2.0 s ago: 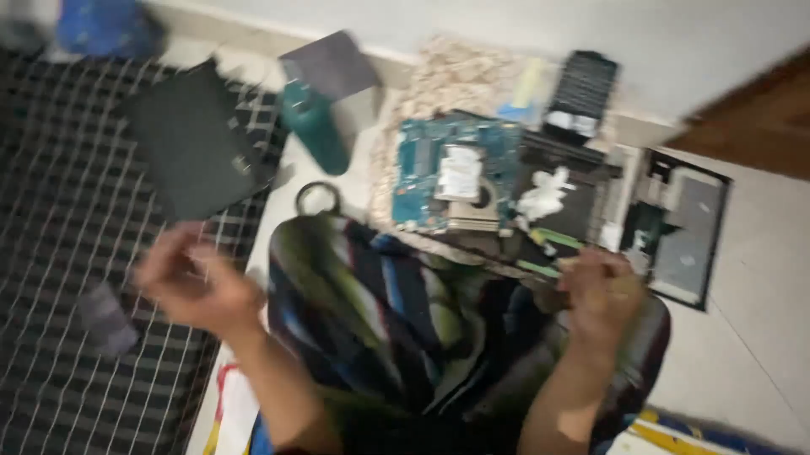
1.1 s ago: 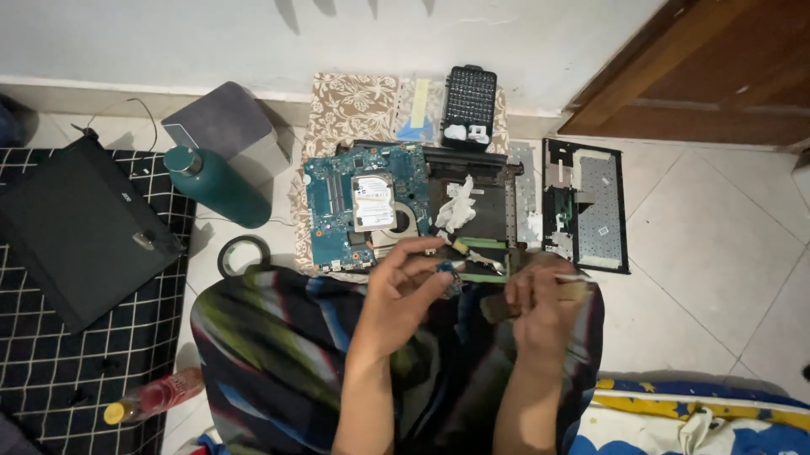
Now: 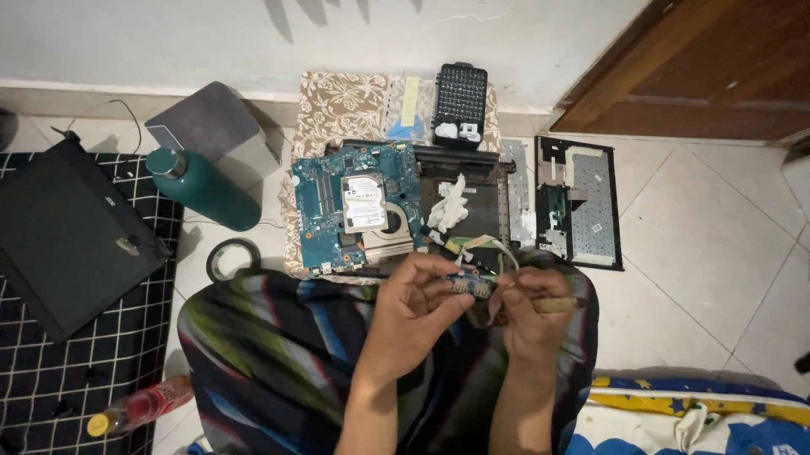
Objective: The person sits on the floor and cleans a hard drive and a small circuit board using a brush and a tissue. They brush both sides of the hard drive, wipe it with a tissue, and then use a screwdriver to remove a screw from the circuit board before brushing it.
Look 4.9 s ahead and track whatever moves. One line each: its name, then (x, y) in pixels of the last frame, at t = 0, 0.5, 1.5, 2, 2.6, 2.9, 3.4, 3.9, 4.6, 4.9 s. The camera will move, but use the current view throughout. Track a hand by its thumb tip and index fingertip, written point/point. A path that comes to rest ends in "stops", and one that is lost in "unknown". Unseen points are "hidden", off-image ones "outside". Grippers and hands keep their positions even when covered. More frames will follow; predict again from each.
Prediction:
small blue circuit board with white ribbon cable: (470, 286) (463, 305) (466, 328) (464, 326) (469, 331) (472, 333) (481, 330) (472, 330) (458, 326) (460, 328)
wooden-handled paintbrush: (542, 306) (533, 328) (542, 322) (538, 319) (540, 306) (527, 321) (527, 326) (529, 324) (522, 328) (517, 328)
left hand: (466, 306)/(456, 273) (460, 317)/(446, 301) (472, 341)/(470, 324) (472, 339)/(470, 319) (472, 343)/(467, 323) (478, 347)/(474, 327) (472, 334)/(474, 321) (463, 308)/(480, 311) (456, 315)/(465, 307) (461, 315)/(468, 308)
right hand: (508, 296)/(527, 281) (512, 335)/(523, 305) (534, 309)/(523, 292) (517, 301)/(521, 321) (511, 283)/(500, 269) (575, 317)/(505, 287) (535, 319)/(482, 308) (520, 313)/(469, 306) (480, 329)/(496, 322) (475, 329)/(478, 326)

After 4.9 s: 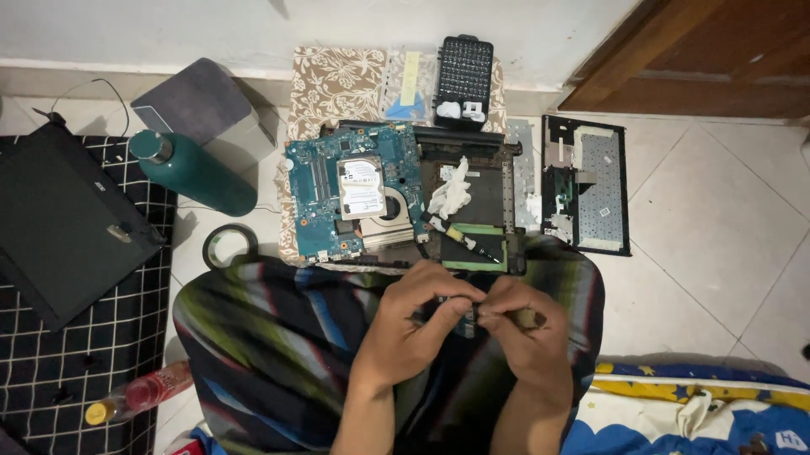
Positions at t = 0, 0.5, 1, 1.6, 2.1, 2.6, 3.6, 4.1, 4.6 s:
small blue circuit board with white ribbon cable: (466, 318) (468, 324) (473, 328) (408, 287) (373, 271) (413, 263) (413, 269) (406, 272) (401, 274)
wooden-handled paintbrush: (526, 318) (525, 326) (520, 331) (535, 316) (544, 310) (479, 307) (478, 301) (469, 308) (469, 304)
left hand: (468, 306)/(475, 299) (470, 305)/(484, 302) (481, 311)/(492, 305) (400, 254)/(412, 273) (357, 255)/(371, 251) (407, 264)/(437, 251) (383, 246)/(451, 264) (369, 245)/(445, 260) (364, 245)/(439, 256)
right hand: (481, 318)/(485, 316) (490, 323)/(485, 318) (485, 327)/(480, 322) (506, 305)/(495, 322) (608, 284)/(546, 289) (518, 322)/(481, 317) (525, 315)/(479, 307) (509, 325)/(470, 312) (511, 322)/(471, 305)

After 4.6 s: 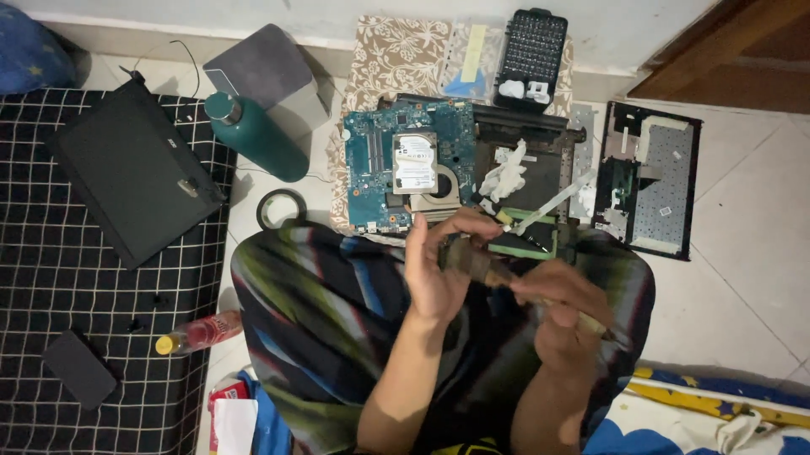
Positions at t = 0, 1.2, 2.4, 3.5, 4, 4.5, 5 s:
small blue circuit board with white ribbon cable: (451, 249) (447, 245) (489, 271) (518, 289) (502, 281) (511, 298) (517, 281)
wooden-handled paintbrush: (516, 286) (535, 295) (563, 320) (617, 305) (596, 300) (598, 286) (603, 279)
left hand: (417, 218)/(491, 235) (428, 214)/(470, 220) (493, 256)/(515, 238) (527, 290)/(543, 297) (522, 277)/(528, 286) (537, 295)/(542, 293) (537, 291)/(534, 291)
right hand: (560, 307)/(518, 287) (607, 328)/(541, 300) (512, 287)/(506, 277) (579, 265)/(591, 256) (545, 265)/(558, 246) (553, 255)/(550, 247) (563, 252)/(571, 249)

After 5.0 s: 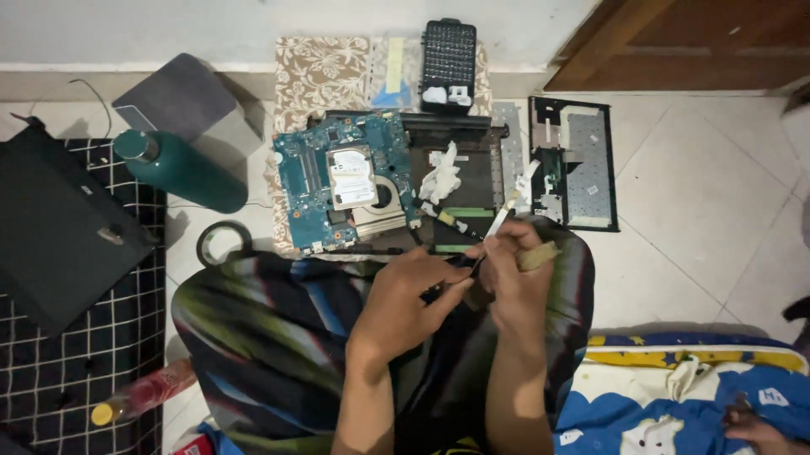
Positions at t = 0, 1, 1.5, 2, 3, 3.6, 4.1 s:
small blue circuit board with white ribbon cable: (453, 273) (367, 211) (396, 231) (399, 233) (396, 238) (341, 229) (347, 212)
wooden-handled paintbrush: (532, 258) (465, 254) (455, 246) (462, 247) (460, 247) (485, 247) (491, 225)
left hand: (469, 279)/(467, 279) (361, 225)/(365, 190) (388, 236)/(397, 193) (395, 240)/(403, 200) (396, 255)/(403, 195) (344, 243)/(316, 192) (346, 225)/(330, 205)
right hand: (492, 238)/(500, 234) (494, 227)/(441, 243) (459, 243)/(439, 233) (477, 250)/(448, 234) (486, 250)/(449, 235) (518, 236)/(473, 238) (506, 217)/(479, 213)

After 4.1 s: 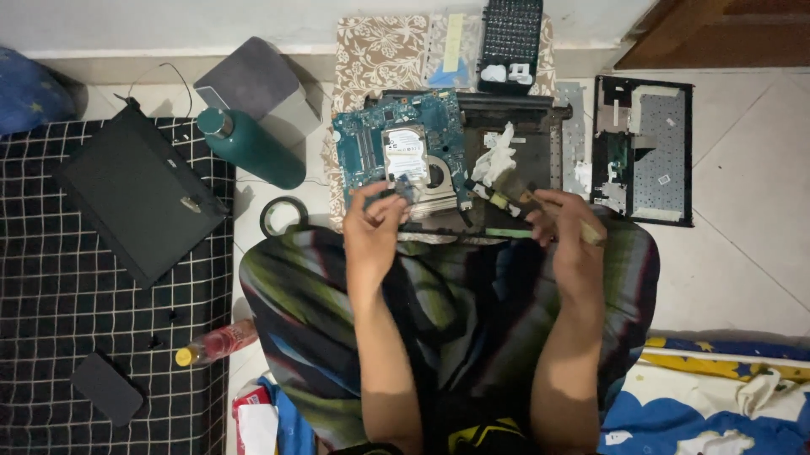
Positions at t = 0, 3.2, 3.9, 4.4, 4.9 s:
wooden-handled paintbrush: (551, 210) (544, 190) stops
left hand: (402, 202)/(388, 183) (443, 421)/(400, 450) outside (466, 451)/outside (420, 270)/(422, 303)

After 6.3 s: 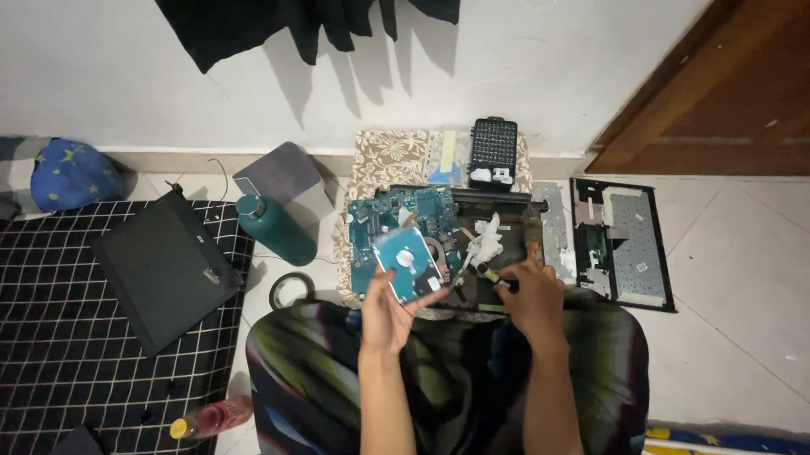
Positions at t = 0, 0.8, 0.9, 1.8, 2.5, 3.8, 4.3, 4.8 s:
wooden-handled paintbrush: (533, 243) (534, 253) (544, 257) (503, 321) (542, 308) (510, 339) (497, 340) (491, 325)
laptop hard drive: (409, 264) (403, 279) (405, 279) (433, 278) (419, 276) (401, 272) stops
left hand: (389, 270)/(396, 242) (407, 321)/(403, 250) (408, 321)/(404, 251) (426, 329)/(443, 264) (413, 331)/(413, 245) (405, 300)/(396, 242) (398, 289)/(396, 237) (398, 286)/(389, 237)
right hand: (497, 286)/(502, 278) (536, 280)/(532, 264) (546, 281)/(542, 262) (547, 335)/(534, 323) (604, 340)/(599, 325) (555, 352)/(548, 354) (541, 359)/(531, 344) (541, 349)/(527, 339)

